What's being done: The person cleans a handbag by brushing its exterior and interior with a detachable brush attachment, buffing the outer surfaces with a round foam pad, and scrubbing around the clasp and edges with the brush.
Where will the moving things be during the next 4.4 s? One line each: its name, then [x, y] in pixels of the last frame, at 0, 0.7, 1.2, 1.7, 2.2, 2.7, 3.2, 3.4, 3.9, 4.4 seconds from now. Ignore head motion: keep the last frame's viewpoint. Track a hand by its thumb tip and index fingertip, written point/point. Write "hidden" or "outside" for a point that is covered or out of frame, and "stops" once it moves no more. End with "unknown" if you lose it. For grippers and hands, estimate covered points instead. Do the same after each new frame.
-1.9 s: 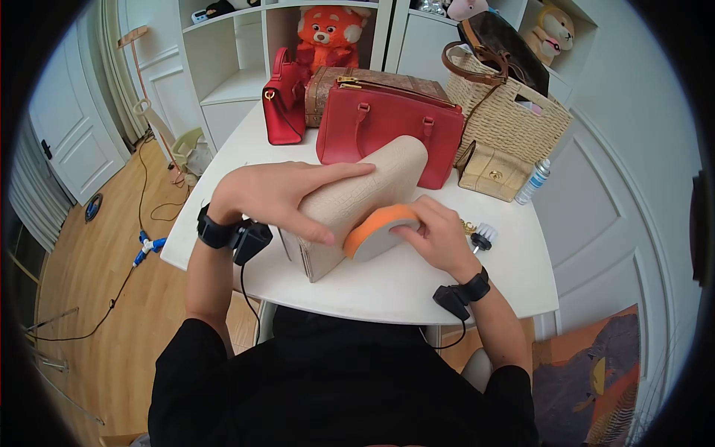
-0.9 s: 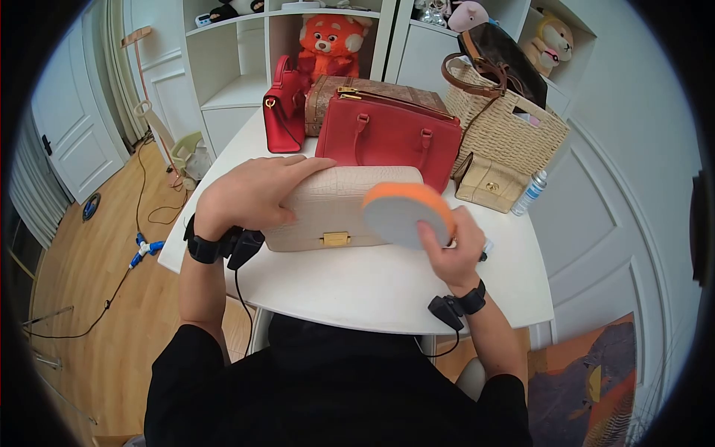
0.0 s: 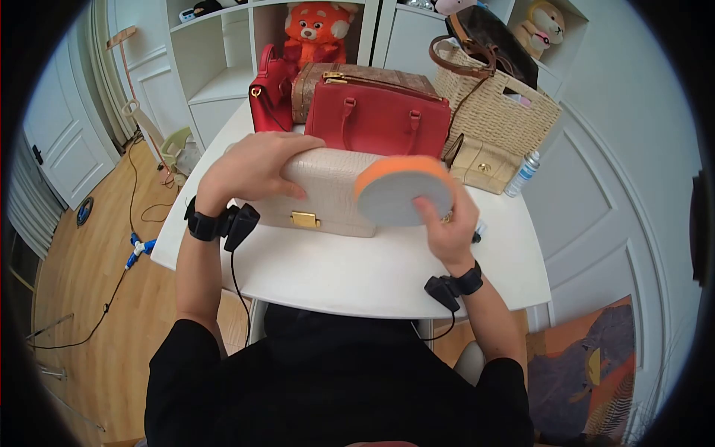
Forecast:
cream crocodile-texture handbag: [318, 188] [314, 201] [310, 195] [308, 199] [316, 200] [326, 199] [319, 213] [319, 216] [325, 220] [336, 217]
round orange and gray foam pad: [404, 191] [373, 230] [383, 210] [387, 215] [385, 214] [385, 214] hidden hidden hidden hidden
black brush attachment with white bristles: [478, 232] [478, 232] [478, 232] [478, 232] [471, 233] [464, 234] [453, 198] [408, 172] [309, 165] [344, 171]
left hand: [298, 197]/[320, 146] [311, 150]/[303, 150] [281, 117]/[284, 124] [281, 122]/[290, 125] [286, 122]/[287, 127] [300, 129]/[278, 147] [301, 148]/[266, 169] [299, 152]/[266, 172] [315, 170]/[307, 173] [337, 201]/[335, 176]
right hand: [401, 207]/[416, 193] [383, 227]/[392, 212] [392, 211]/[393, 204] [405, 198]/[400, 198] [420, 206]/[431, 174] [462, 245]/[469, 219] [455, 204]/[458, 168] [417, 182]/[425, 134] [359, 183]/[352, 121] [370, 189]/[355, 140]

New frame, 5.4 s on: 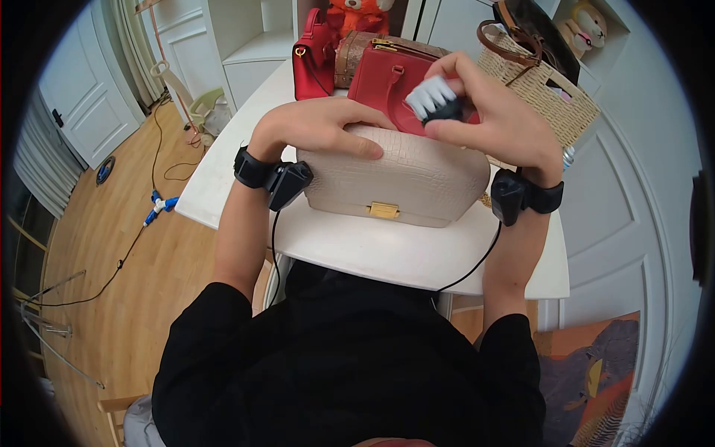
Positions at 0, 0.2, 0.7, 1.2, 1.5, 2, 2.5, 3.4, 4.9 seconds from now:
cream crocodile-texture handbag: [391, 175] [392, 176] [394, 173] [405, 179] [405, 179] [405, 179] [401, 185] [403, 184] [405, 181]
black brush attachment with white bristles: [436, 104] [430, 110] [425, 107] [414, 100] [387, 111] [372, 100] [345, 128] [360, 141] [402, 149]
left hand: [380, 156]/[390, 135] [378, 155]/[389, 137] [377, 84]/[387, 108] [389, 73]/[404, 108] [382, 64]/[407, 89] [364, 68]/[383, 86] [367, 124]/[372, 118] [365, 123]/[371, 117] [371, 116]/[369, 125]
right hand: [432, 127]/[431, 78] [427, 137]/[418, 84] [411, 127]/[404, 99] [392, 122]/[411, 85] [390, 139]/[381, 89] [378, 124]/[377, 68] [354, 153]/[344, 103] [362, 153]/[352, 117] [411, 164]/[390, 120]

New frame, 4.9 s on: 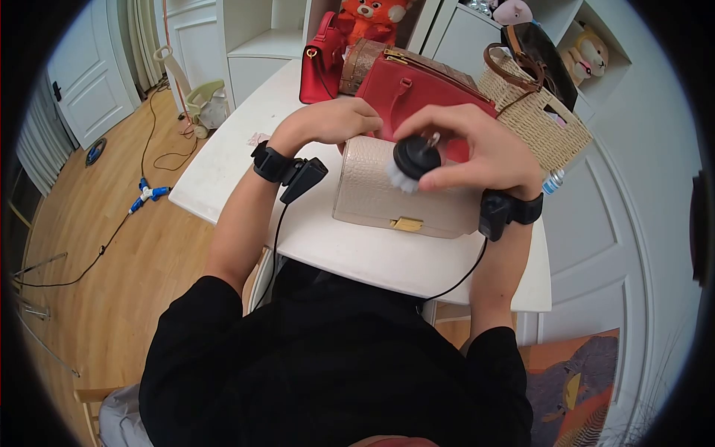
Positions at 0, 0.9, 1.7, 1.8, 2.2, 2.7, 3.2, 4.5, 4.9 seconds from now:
cream crocodile-texture handbag: [408, 190] [409, 190] [416, 187] [416, 189] [416, 190] [417, 193] [447, 190] [417, 192] [412, 191]
black brush attachment with white bristles: [414, 160] [434, 128] [442, 133] [436, 161] [446, 163] [449, 144] [446, 141] [444, 149] [435, 139]
left hand: [379, 125]/[375, 133] [380, 129]/[373, 141] [388, 190]/[400, 149] [388, 190]/[400, 152] [382, 183]/[408, 144] [401, 185]/[400, 146] [402, 136]/[416, 130] [398, 146]/[404, 136] [400, 180]/[401, 151]
right hand: [422, 174]/[404, 131] [422, 141]/[434, 108] [436, 147]/[442, 111] [436, 178]/[433, 139] [447, 174]/[445, 138] [445, 159]/[445, 128] [442, 155]/[442, 120] [441, 164]/[440, 133] [430, 138]/[431, 128]

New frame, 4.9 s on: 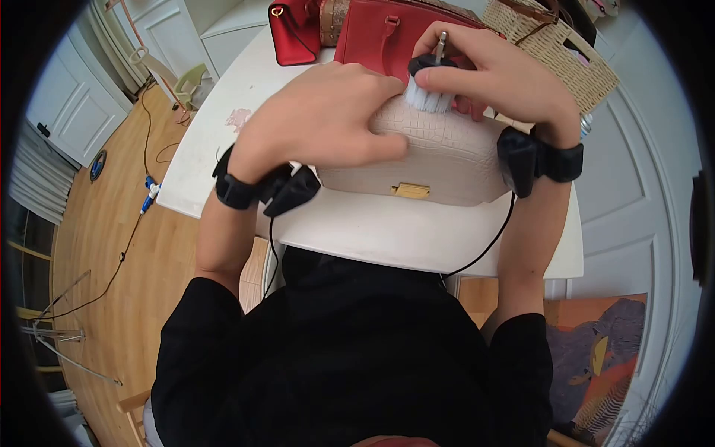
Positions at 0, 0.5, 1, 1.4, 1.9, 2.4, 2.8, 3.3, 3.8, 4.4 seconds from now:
cream crocodile-texture handbag: [411, 151] [418, 150] [423, 151] [426, 151] [435, 153] stops
black brush attachment with white bristles: [431, 82] [447, 54] [438, 70] [434, 71] [439, 72] [440, 72] [434, 71] [434, 72] [435, 73] [440, 78]
left hand: [391, 141]/[391, 102] [391, 133]/[397, 95] [399, 139]/[401, 97] [405, 141]/[411, 96] [412, 140]/[418, 94] [405, 125]/[415, 92] [416, 134]/[420, 94] [417, 143]/[419, 96] [413, 140]/[421, 96] [410, 143]/[423, 98]
right hand: [422, 82]/[425, 69] [439, 74]/[437, 43] [434, 83]/[429, 52] [441, 83]/[448, 66] [444, 87]/[452, 70] [448, 87]/[454, 71] [442, 88]/[447, 68] unknown

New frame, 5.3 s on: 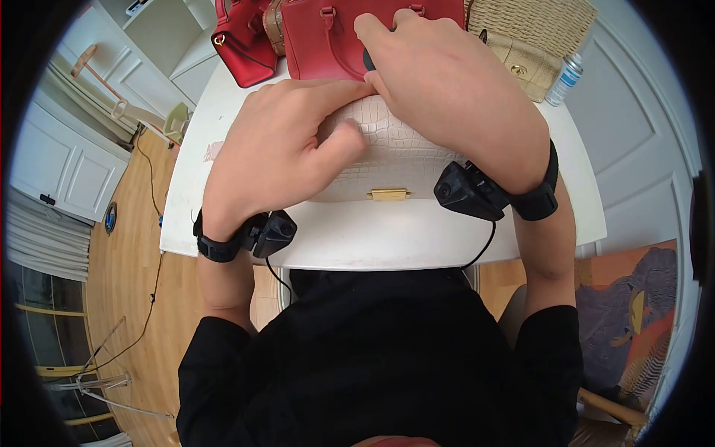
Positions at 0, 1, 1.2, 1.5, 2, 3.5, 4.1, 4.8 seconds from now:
cream crocodile-texture handbag: [389, 149] [400, 151] [400, 151] [406, 154] [408, 155] [403, 153] [405, 146] [412, 142]
black brush attachment with white bristles: [369, 60] [370, 60] [370, 60] [369, 61] [369, 61] [364, 57] [433, 35] [530, 102]
left hand: [347, 141]/[362, 91] [379, 137]/[363, 100] [370, 138]/[356, 99] [384, 143]/[367, 103] [384, 145]/[367, 105] [378, 144]/[365, 103] [374, 141]/[358, 101] [375, 141]/[361, 97]
right hand: [400, 70]/[394, 42] [390, 73]/[390, 47] [387, 74]/[388, 45] [377, 77]/[382, 45] [377, 77]/[384, 46] [378, 75]/[384, 46] [451, 76]/[447, 42] [515, 101]/[523, 91]

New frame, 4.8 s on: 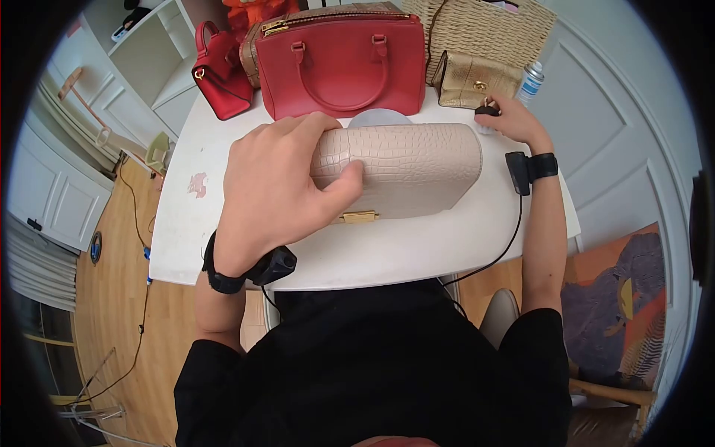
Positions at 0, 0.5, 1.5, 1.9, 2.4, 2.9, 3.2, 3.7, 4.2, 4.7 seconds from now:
cream crocodile-texture handbag: [374, 168] [372, 167] [365, 172] [365, 174] [342, 178] [343, 179] [343, 178] [344, 172] stops
white and blue spray can: [528, 86] [528, 86] [524, 88] [532, 94] [479, 71] [156, 381] [167, 299] [218, 258] [183, 379] [180, 331]
left hand: [341, 170]/[328, 130] [341, 168]/[327, 132] [340, 160]/[317, 144] [340, 160]/[323, 135] [335, 187]/[330, 126] [339, 186]/[329, 127] [340, 183]/[327, 127] [342, 176]/[324, 121] stops
right hand: [478, 117]/[486, 105] [474, 121]/[477, 106] [514, 88]/[543, 80] [524, 86]/[546, 88] [524, 65]/outside [446, 265]/[451, 117] [398, 175]/[370, 116] [396, 184]/[378, 129] [447, 244]/[420, 112] [392, 221]/[398, 169]

